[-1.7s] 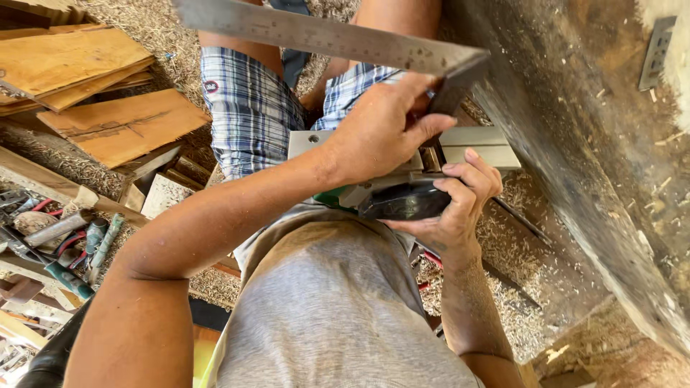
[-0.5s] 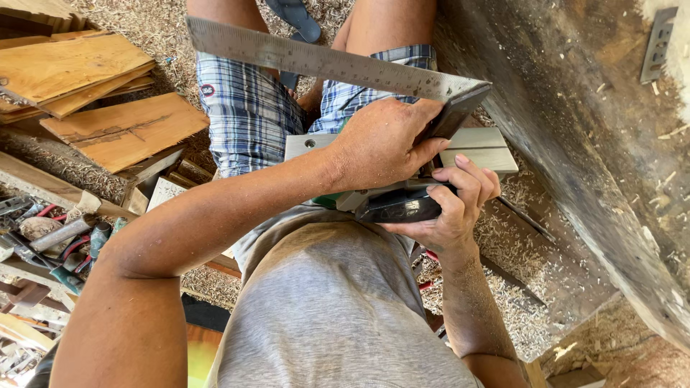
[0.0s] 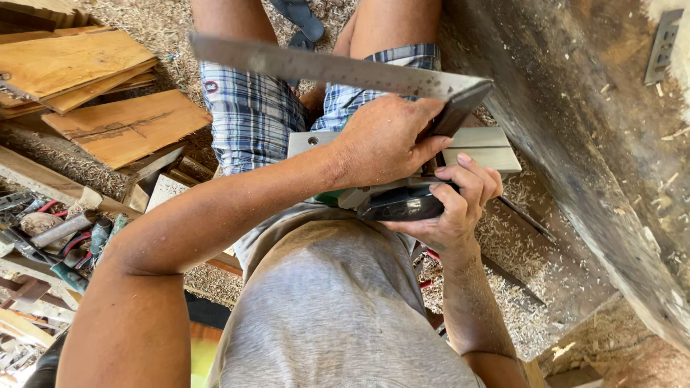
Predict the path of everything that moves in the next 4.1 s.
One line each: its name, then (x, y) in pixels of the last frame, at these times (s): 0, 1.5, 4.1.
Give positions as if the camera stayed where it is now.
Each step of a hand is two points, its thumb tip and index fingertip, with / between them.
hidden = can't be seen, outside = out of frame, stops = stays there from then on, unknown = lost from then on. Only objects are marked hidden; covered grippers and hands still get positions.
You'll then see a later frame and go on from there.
green and silver electric planer: (399, 185) (397, 176) (386, 166)
steel try square with dark handle: (377, 78) (366, 49) outside
left hand: (449, 140)/(431, 124) (436, 112)/(417, 97) unknown

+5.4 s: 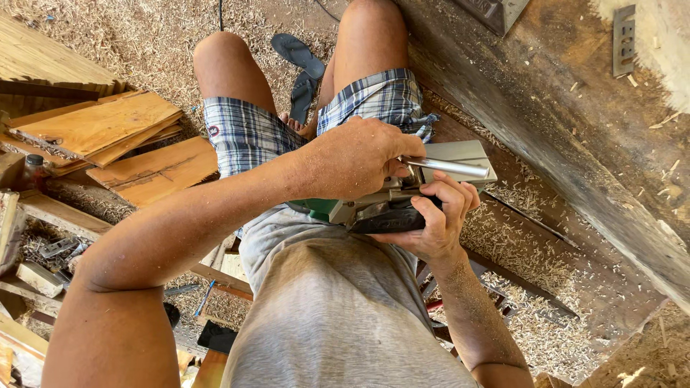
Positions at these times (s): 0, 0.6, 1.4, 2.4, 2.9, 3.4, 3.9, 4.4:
green and silver electric planer: (383, 196) (381, 188) (379, 187) (380, 195) (377, 175) (384, 181) (388, 177) (395, 173)
steel try square with dark handle: (511, 11) (511, 11) (511, 11) (511, 11) (511, 11) outside (369, 97) (374, 112)
chrome T-handle socket wrench: (415, 162) (393, 119) (390, 128) (412, 158) hidden hidden hidden hidden
left hand: (405, 171)/(420, 158) (403, 126)/(394, 123) (401, 134)/(388, 130) (407, 162)/(423, 144) unknown
right hand: (362, 228)/(414, 200) (363, 232)/(412, 197) (361, 231)/(411, 197) (363, 228)/(414, 197) (363, 218)/(412, 186) (375, 219)/(425, 186) (376, 217)/(433, 180) (383, 214)/(444, 169)

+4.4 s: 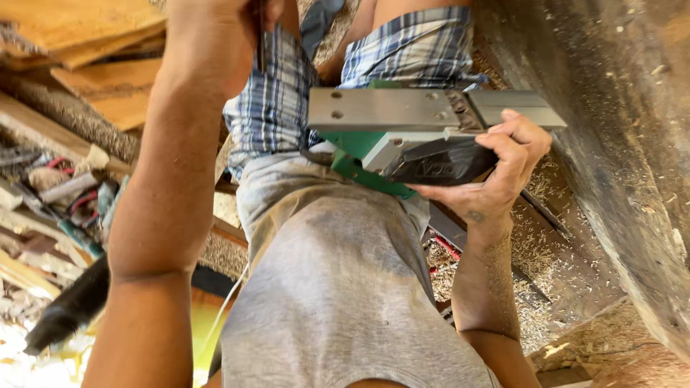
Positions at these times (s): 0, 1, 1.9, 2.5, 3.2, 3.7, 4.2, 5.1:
green and silver electric planer: (426, 135) (431, 132) (433, 136) (432, 142) (436, 146) (436, 147) (422, 149) (417, 160)
steel try square with dark handle: (458, 51) (435, 81) (431, 83) (430, 101) (430, 102) (434, 103) (430, 69) (420, 1)
right hand: (401, 178)/(482, 139) (410, 175)/(493, 130) (410, 178)/(487, 134) (407, 181)/(497, 142) (409, 177)/(494, 140) (413, 177)/(500, 144) (401, 194)/(468, 169) (383, 199)/(449, 179)

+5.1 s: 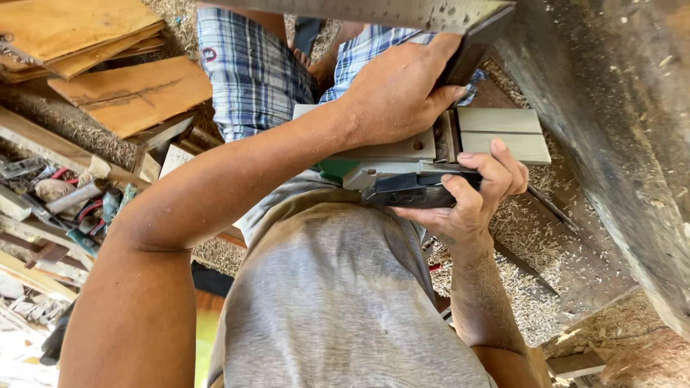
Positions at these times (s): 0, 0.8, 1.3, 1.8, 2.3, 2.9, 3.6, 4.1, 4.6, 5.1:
green and silver electric planer: (415, 162) (415, 163) (414, 161) (414, 161) (413, 141) (423, 132) (428, 133) stops
steel try square with dark handle: (404, 11) (416, 12) (420, 5) (429, 4) (402, 49) (436, 58) (432, 78) stops
left hand: (458, 91)/(448, 54) (464, 88)/(461, 49) (469, 86)/(463, 44) (466, 86)/(459, 48) (436, 8)/(421, 40) (365, 69)/(389, 52) (360, 74)/(373, 68) (359, 76)/(371, 68) (355, 82)/(370, 73) (361, 78)/(369, 70)
right hand: (382, 201)/(448, 181) (381, 203)/(444, 182) (384, 204)/(446, 180) (382, 200)/(446, 179) (391, 193)/(466, 160) (405, 170)/(493, 129) (409, 168)/(494, 128) (414, 171)/(484, 129) (411, 175)/(487, 132) (413, 169)/(497, 128)

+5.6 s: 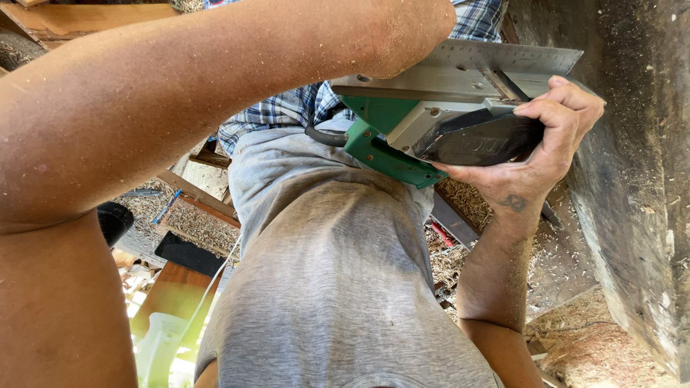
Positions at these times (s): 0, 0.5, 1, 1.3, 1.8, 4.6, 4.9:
green and silver electric planer: (453, 114) (450, 117) (449, 119) (454, 120) (458, 121) (407, 130) (408, 135)
steel try square with dark handle: (461, 55) (461, 56) (476, 77) (484, 76) (491, 77) outside outside
right hand: (428, 157)/(524, 107) (423, 156)/(523, 117) (423, 157)/(523, 119) (433, 161)/(536, 116) (433, 154)/(529, 117) (379, 177)/(434, 163) (377, 175)/(436, 164)

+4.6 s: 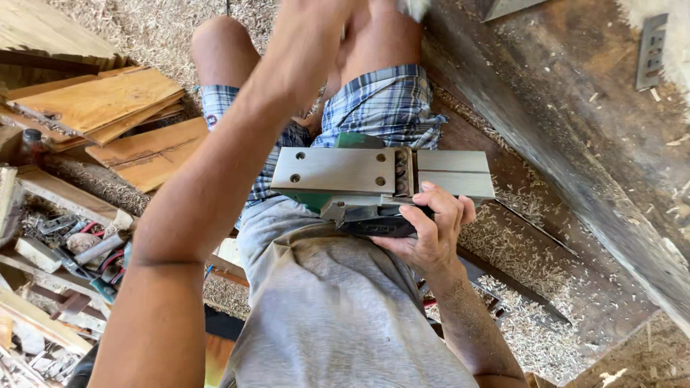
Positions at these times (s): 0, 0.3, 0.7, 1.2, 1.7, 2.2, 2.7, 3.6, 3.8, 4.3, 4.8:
chrome T-handle socket wrench: hidden (395, 105) (396, 129) (401, 126) (397, 116) (390, 160) (394, 158) (381, 120) (389, 135) (395, 136) (407, 149)

